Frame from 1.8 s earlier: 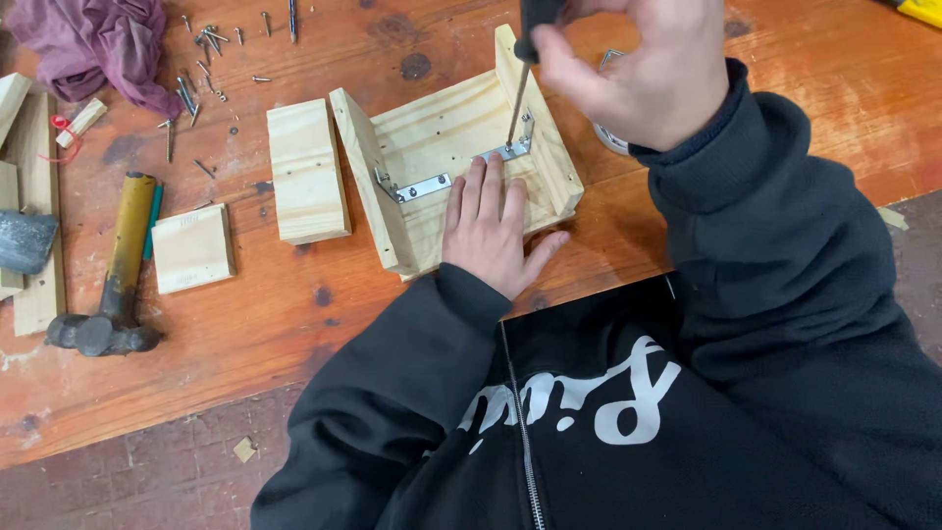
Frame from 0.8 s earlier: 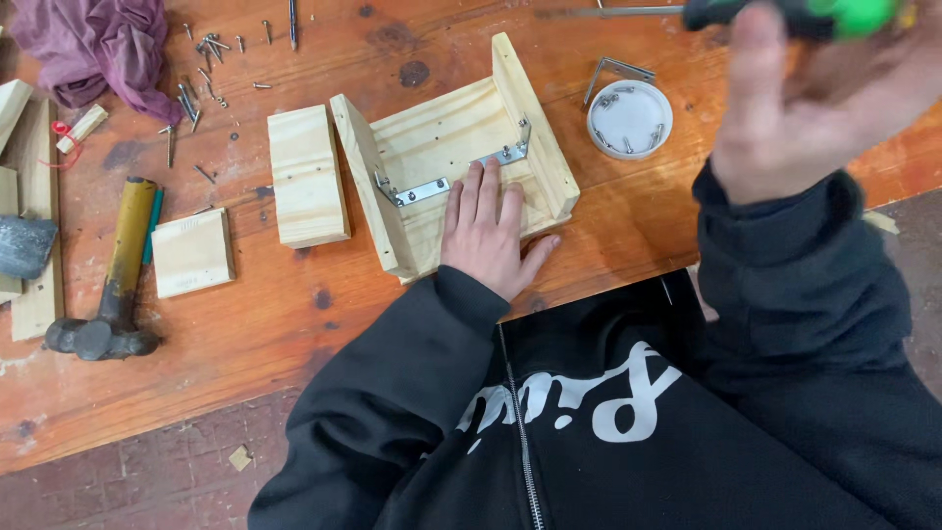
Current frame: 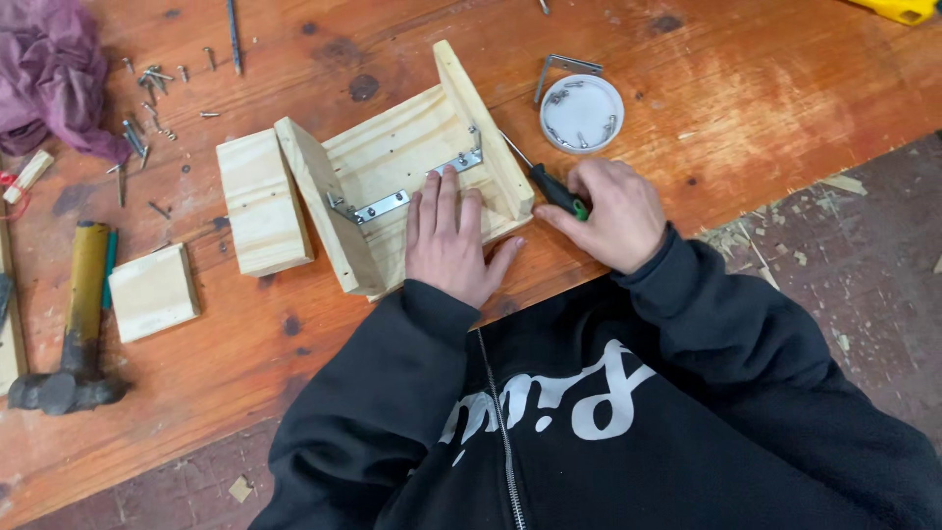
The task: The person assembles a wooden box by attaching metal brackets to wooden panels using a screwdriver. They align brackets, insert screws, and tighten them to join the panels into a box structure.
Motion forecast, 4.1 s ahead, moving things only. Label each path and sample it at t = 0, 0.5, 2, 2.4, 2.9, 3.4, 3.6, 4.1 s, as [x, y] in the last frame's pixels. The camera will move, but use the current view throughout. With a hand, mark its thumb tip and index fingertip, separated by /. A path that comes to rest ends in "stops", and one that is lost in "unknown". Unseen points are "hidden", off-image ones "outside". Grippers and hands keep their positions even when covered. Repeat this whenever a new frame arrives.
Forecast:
left hand: [524, 239]/[473, 194] [519, 238]/[473, 196] [506, 248]/[467, 206] [505, 247]/[467, 204] [503, 246]/[466, 206] [502, 243]/[466, 206] [505, 247]/[467, 206] [506, 239]/[471, 204]
right hand: [545, 208]/[577, 189] [581, 134]/[594, 143] [436, 165]/[437, 170] [440, 162]/[431, 165] [439, 163]/[433, 157] [433, 178]/[447, 163] [425, 167]/[433, 135] [552, 213]/[554, 174]

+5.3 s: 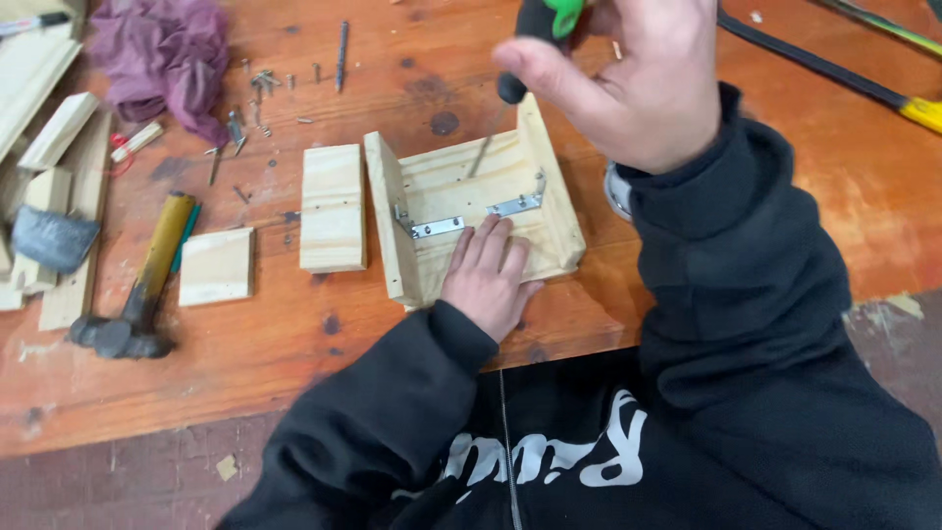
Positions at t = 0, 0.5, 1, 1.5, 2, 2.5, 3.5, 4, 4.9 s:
green and black screwdriver: [515, 81] [511, 100] [510, 102] [512, 98] [505, 112] [505, 103] [523, 112] [512, 111] [510, 109]
right hand: [506, 45]/[551, 20] [487, 82]/[525, 55] [489, 74]/[515, 57] [517, 78]/[517, 34] [509, 106]/[519, 34] [512, 89]/[514, 2] [510, 71]/[541, 7] [488, 103]/[520, 47] [493, 95]/[525, 61]

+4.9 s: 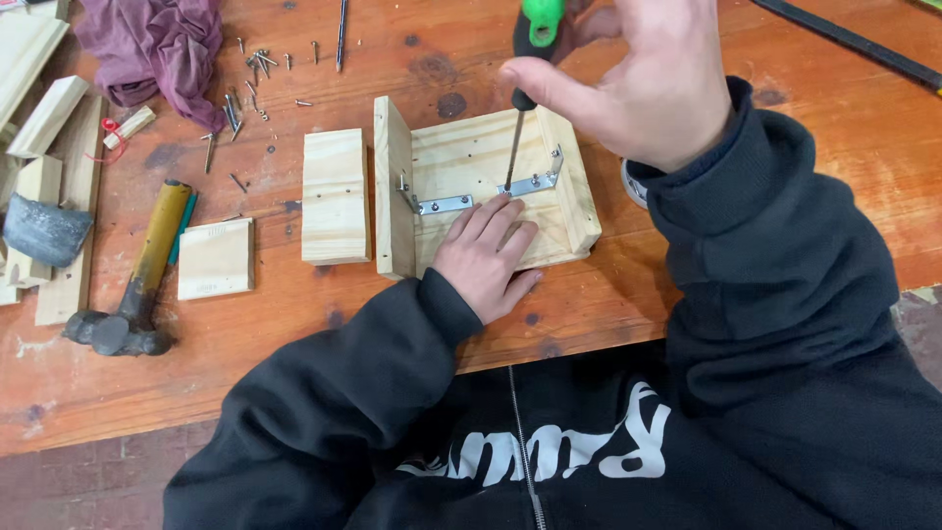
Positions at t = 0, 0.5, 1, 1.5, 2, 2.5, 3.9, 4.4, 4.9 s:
green and black screwdriver: [525, 88] [525, 84] [512, 99] [524, 96] [533, 87] [512, 96] [742, 33] [632, 182] [613, 206]
wooden box assembly with metal brackets: [483, 183] [483, 182] [482, 181] [481, 181] [482, 182] [483, 180] [479, 174] [480, 164] [481, 160]
left hand: [537, 272]/[530, 230] [536, 274]/[531, 229] [538, 275]/[530, 234] [537, 275]/[530, 235] [537, 274]/[531, 231] [539, 275]/[533, 233] [532, 259]/[531, 224] [533, 255]/[530, 213] [524, 250]/[518, 216]
right hand: [506, 72]/[542, 34] [536, 52]/outside [523, 85]/[520, 15] [512, 84]/[547, 31] [509, 63]/[567, 40] [521, 77]/[498, 35] [743, 52]/[815, 62] [631, 195]/[662, 196] [610, 226]/[633, 214]

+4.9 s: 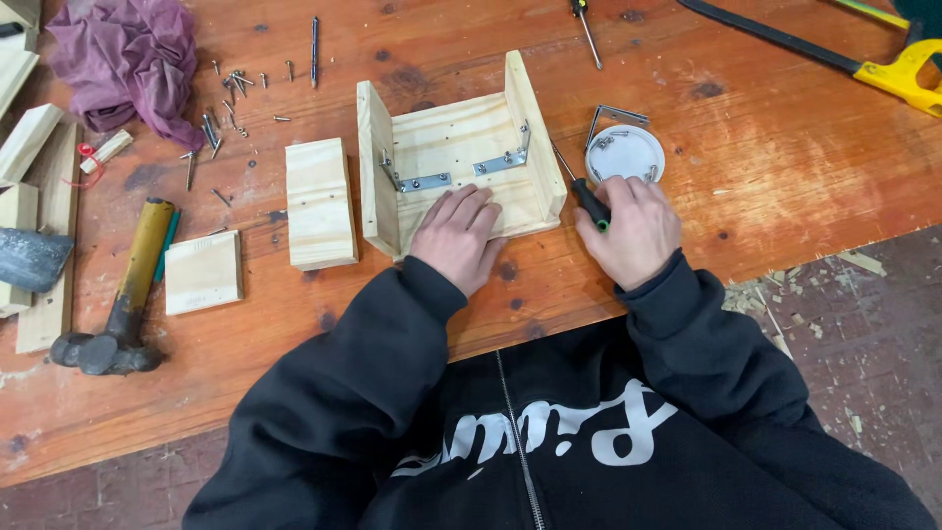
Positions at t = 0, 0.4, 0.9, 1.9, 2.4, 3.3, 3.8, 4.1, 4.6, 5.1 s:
wooden box assembly with metal brackets: [459, 156] [457, 154] [454, 136] [445, 100] stops
rectangular wooden panel with drilled holes: [321, 202] [321, 202] [321, 202] [321, 202] [317, 195] [479, 222] [481, 247] [482, 247] [480, 240] [476, 250]
left hand: [504, 240]/[497, 209] [487, 255]/[477, 230] [489, 267]/[445, 230] [461, 236]/[421, 201] [357, 242]/[299, 203] [454, 278]/[437, 210] [446, 290]/[456, 224] [450, 292]/[455, 222] [467, 295]/[460, 238] [474, 289]/[472, 253]
right hand: [582, 212]/[601, 199] [530, 252]/[535, 236] [492, 266]/[497, 219] [476, 234]/[478, 199] [480, 232]/[484, 216] [533, 219]/[547, 174] [505, 267]/[520, 200] [504, 270]/[519, 196] [517, 254]/[527, 200] [518, 246]/[505, 237]

